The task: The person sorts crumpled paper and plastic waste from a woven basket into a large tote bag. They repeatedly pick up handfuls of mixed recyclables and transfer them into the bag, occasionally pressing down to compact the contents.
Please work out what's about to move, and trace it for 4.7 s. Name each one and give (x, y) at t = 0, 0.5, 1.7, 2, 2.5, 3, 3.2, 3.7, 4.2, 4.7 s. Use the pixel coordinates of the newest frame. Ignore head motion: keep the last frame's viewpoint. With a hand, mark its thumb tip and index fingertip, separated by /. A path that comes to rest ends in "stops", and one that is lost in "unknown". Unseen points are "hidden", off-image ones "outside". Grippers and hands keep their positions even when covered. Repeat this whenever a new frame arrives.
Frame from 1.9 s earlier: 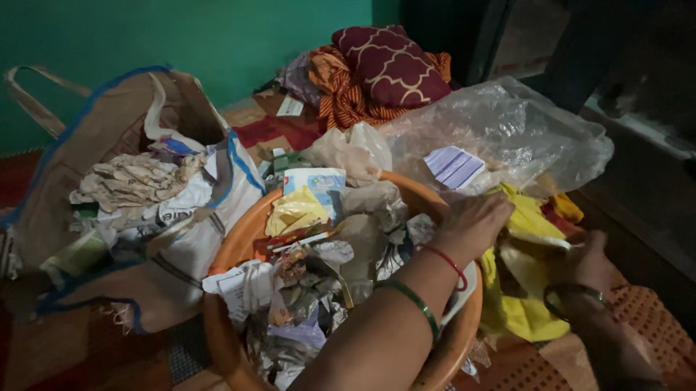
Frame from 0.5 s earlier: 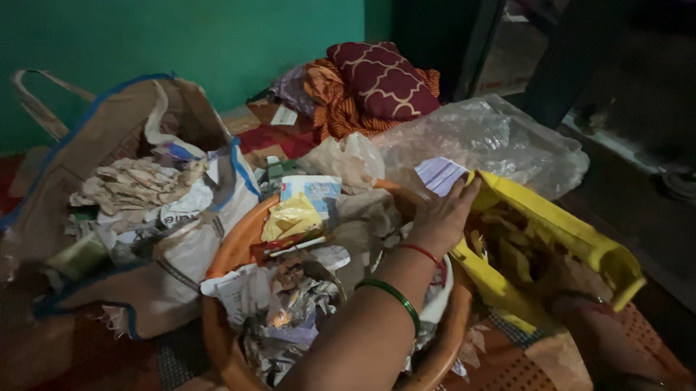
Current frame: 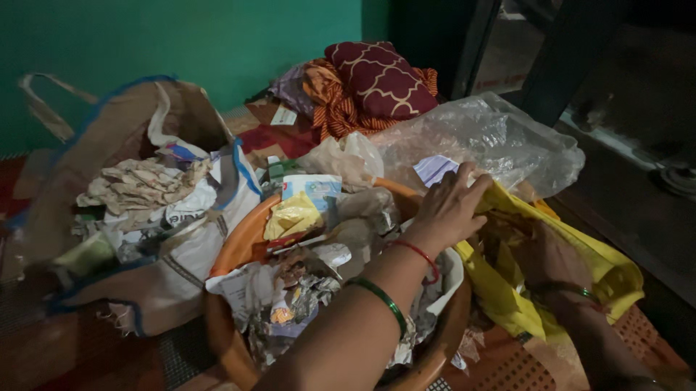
yellow bag: (544, 261) (542, 265) (511, 293) stops
crumpled white paper with purple print: hidden hidden hidden hidden hidden (483, 316) (470, 291) (395, 224) (148, 91) (121, 177)
left hand: (480, 221)/(486, 182) (450, 223)/(446, 164) outside/(441, 338) outside/(425, 328) (412, 367)/(421, 300) (405, 341)/(415, 276) (372, 316)/(377, 251) (306, 284)/(298, 218) (208, 266)/(188, 207) (208, 269)/(196, 212)
right hand: (515, 248)/(535, 221) (480, 244)/(475, 229) (460, 345)/(472, 322) (437, 367)/(446, 342) (413, 374)/(422, 347) (470, 361)/(470, 346) (476, 335)/(479, 325) (374, 260)/(386, 244) (93, 120)/(95, 111) (208, 155)/(198, 139)

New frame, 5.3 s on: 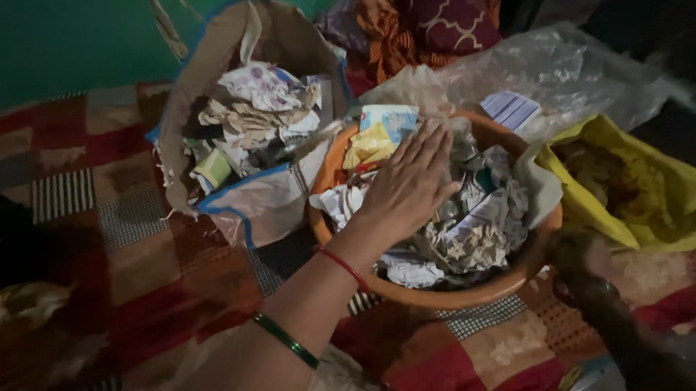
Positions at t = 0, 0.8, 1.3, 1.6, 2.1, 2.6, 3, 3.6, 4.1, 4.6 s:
small white paper scrap: hidden hidden (471, 161) (367, 103) (269, 144) hidden hidden hidden hidden hidden
left hand: (457, 183)/(445, 132) (444, 164)/(431, 116) (383, 142)/(362, 87) (294, 128)/(257, 76) (213, 136)/(169, 88) (221, 139)/(180, 96) (236, 139)/(198, 93) (431, 157)/(408, 97) (469, 187)/(456, 131) (454, 178)/(440, 123)
right hand: (527, 242)/(526, 236) (503, 222)/(500, 211) (496, 183)/(485, 164) (391, 145)/(371, 113) (272, 150)/(246, 122) (267, 130)/(251, 93) (280, 171)/(267, 149) (413, 167)/(412, 128) (429, 225)/(429, 203) (437, 220)/(434, 208)

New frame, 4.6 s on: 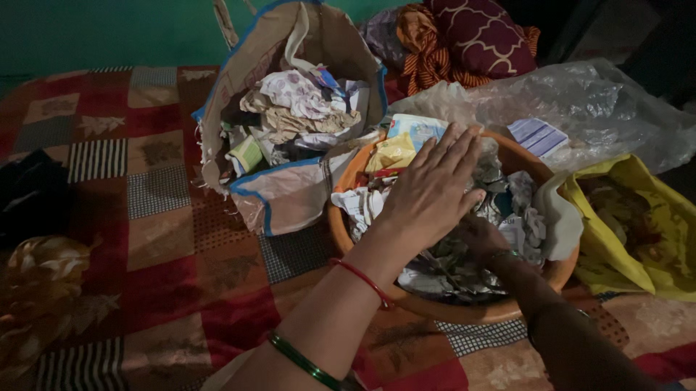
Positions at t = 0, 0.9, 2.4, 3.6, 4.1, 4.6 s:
crumpled gray newspaper wad: hidden hidden (446, 240) (424, 119) (285, 109) (261, 119)
left hand: (484, 189)/(478, 135) (509, 196)/(508, 139) (426, 207)/(423, 155) (265, 152)/(228, 98) (204, 165)/(155, 110) (192, 166)/(145, 113)
right hand: (456, 231)/(454, 219) (572, 192)/(577, 181) (441, 234)/(443, 209) (444, 125)/(446, 113) (319, 108)/(309, 93) (283, 125)/(281, 101)

